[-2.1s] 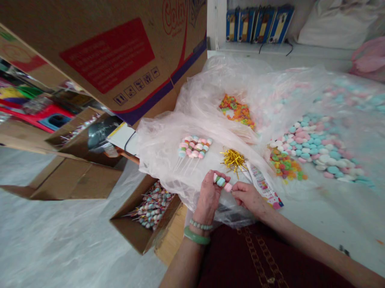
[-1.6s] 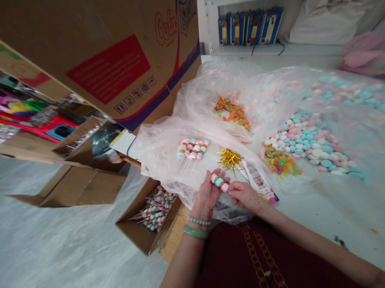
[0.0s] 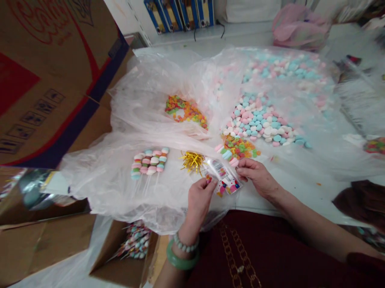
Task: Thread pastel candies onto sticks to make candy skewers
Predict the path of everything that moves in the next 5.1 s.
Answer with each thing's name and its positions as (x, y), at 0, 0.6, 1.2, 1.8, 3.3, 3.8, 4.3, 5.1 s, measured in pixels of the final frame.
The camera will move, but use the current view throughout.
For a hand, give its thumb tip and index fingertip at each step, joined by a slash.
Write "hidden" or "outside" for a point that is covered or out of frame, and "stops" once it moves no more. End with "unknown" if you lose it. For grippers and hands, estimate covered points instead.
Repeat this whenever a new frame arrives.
pastel candy skewer: (228, 155) (180, 173) (151, 186) (165, 191) (170, 189) (171, 186) (173, 189) (175, 188)
clear printed candy wrapper: (223, 177) (194, 190) (170, 194) (148, 189) (146, 192) (151, 188) (158, 189) (158, 191)
left hand: (219, 182)/(214, 191) (182, 187)/(186, 189) (153, 189)/(162, 193) (137, 193)/(136, 194) (127, 198)/(129, 198) (135, 195)/(136, 194) (148, 193)/(148, 191) (148, 194)/(147, 194)
right hand: (237, 171)/(240, 174) (191, 185)/(197, 187) (164, 198)/(169, 201) (183, 199)/(187, 203) (189, 192)/(190, 197) stops

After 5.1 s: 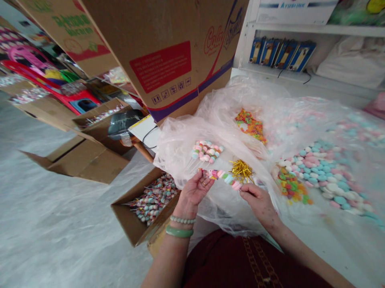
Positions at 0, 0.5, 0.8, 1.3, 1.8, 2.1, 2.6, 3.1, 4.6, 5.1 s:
pastel candy skewer: (229, 180) (227, 182) (229, 182) (227, 182) (224, 177) (220, 173) (216, 172) (214, 176) (213, 173) (227, 179)
clear printed candy wrapper: (208, 174) (211, 171) (215, 173) (220, 175) (222, 175) (220, 172) (216, 172) (214, 176) (213, 173) (227, 179)
left hand: (201, 172)/(202, 171) (203, 167)/(204, 168) (211, 168)/(214, 171) (219, 171)/(222, 172) (226, 174)/(229, 176) (227, 174)/(230, 178) (210, 167)/(217, 168) (210, 166)/(214, 168) (229, 177)/(233, 178) (233, 195)/(233, 203)
right hand: (241, 192)/(242, 197) (244, 195)/(240, 199) (241, 193)/(240, 197) (236, 195)/(238, 198) (233, 191)/(233, 197) (233, 187)/(230, 190) (234, 192)/(236, 199) (231, 200)/(231, 201) (230, 187)/(226, 191) unknown

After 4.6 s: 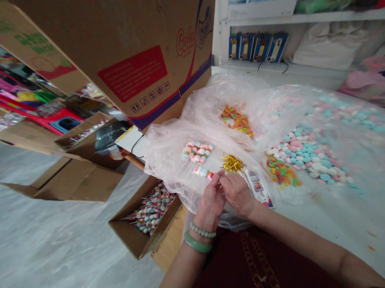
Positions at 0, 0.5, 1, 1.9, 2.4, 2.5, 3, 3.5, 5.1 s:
pastel candy skewer: (204, 172) (217, 176) (216, 168) (225, 172) (219, 169) (219, 168) (228, 170) (235, 202) (140, 201)
clear printed candy wrapper: (204, 172) (217, 176) (216, 168) (225, 172) (219, 169) (219, 168) (228, 170) (236, 202) (140, 201)
gold twist tie: hidden hidden hidden (222, 183) (223, 186) (222, 186) (224, 182) (220, 208) (133, 187)
left hand: (219, 173)/(223, 173) (224, 190)/(226, 197) (216, 180)/(216, 189) (226, 183)/(225, 190) (220, 179)/(219, 187) (219, 178)/(218, 186) (225, 182)/(223, 190) (226, 205)/(223, 211) (151, 199)/(140, 199)

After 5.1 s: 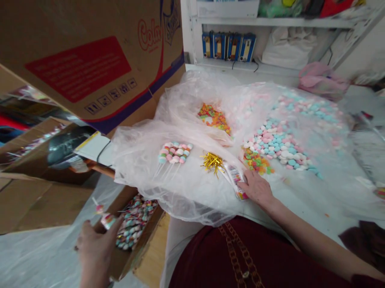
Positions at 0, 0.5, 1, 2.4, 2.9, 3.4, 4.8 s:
clear printed candy wrapper: (237, 181) (240, 182) (189, 190) (182, 182) (181, 187) (182, 191) (171, 181)
pastel candy skewer: (186, 154) (186, 154) (186, 154) (187, 166) (183, 169) (182, 171) (192, 185)
left hand: (122, 214)/(107, 217) (221, 193)/(223, 194) (191, 183)/(193, 183) (180, 176)/(184, 176) (186, 180)/(187, 183) (179, 181)/(182, 188) (168, 173)/(170, 176)
right hand: (241, 180)/(245, 179) (253, 178)/(252, 182) (195, 179)/(198, 188) (191, 184)/(195, 187) (190, 188)/(194, 191) (188, 186)/(193, 190) (209, 190)/(211, 195)

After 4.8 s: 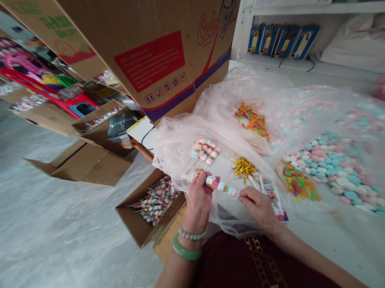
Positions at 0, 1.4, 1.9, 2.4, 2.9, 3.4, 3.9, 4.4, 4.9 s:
clear printed candy wrapper: (206, 178) (203, 175) (200, 171) (202, 173) (200, 178) (196, 176) (201, 175) stops
pastel candy skewer: (223, 186) (216, 186) (213, 182) (214, 183) (215, 186) (215, 185) (216, 184) (218, 183) (215, 185)
left hand: (204, 170)/(205, 173) (207, 175)/(205, 168) (207, 173)/(209, 171) (211, 174)/(213, 173) (203, 172)/(206, 172) (200, 171)/(204, 172) (206, 171)/(210, 172) (204, 171)/(207, 174) (211, 174)/(214, 177)
right hand: (242, 197)/(242, 203) (232, 198)/(231, 205) (228, 199)/(227, 200) (226, 200)/(227, 201) (228, 197)/(231, 202) (226, 196)/(228, 199) (227, 197)/(230, 198) (229, 193)/(230, 199) (225, 197)/(227, 200)

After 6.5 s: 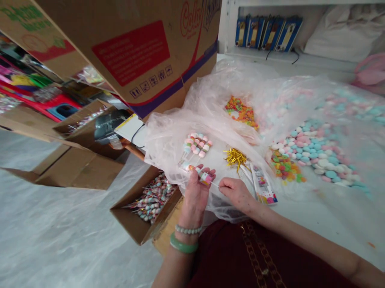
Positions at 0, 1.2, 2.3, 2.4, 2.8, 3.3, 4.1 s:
clear printed candy wrapper: (197, 171) (207, 170) (225, 167) (223, 166) (236, 166) (218, 161) (230, 166)
pastel candy skewer: (199, 173) (207, 170) (225, 167) (223, 166) (236, 166) (218, 163) (230, 167)
gold twist tie: hidden hidden hidden hidden (231, 178) (231, 178) (228, 186)
left hand: (197, 167)/(204, 167) (224, 170)/(228, 172) (223, 180)/(221, 187) (221, 179)/(220, 186) (231, 180)/(230, 186) (222, 176)/(220, 180) (225, 178)/(223, 187)
right hand: (222, 187)/(223, 193) (224, 181)/(221, 185) (243, 174)/(240, 178) (244, 174)/(241, 179) (234, 176)/(234, 179) (235, 172)/(239, 170) (236, 191)/(234, 193)

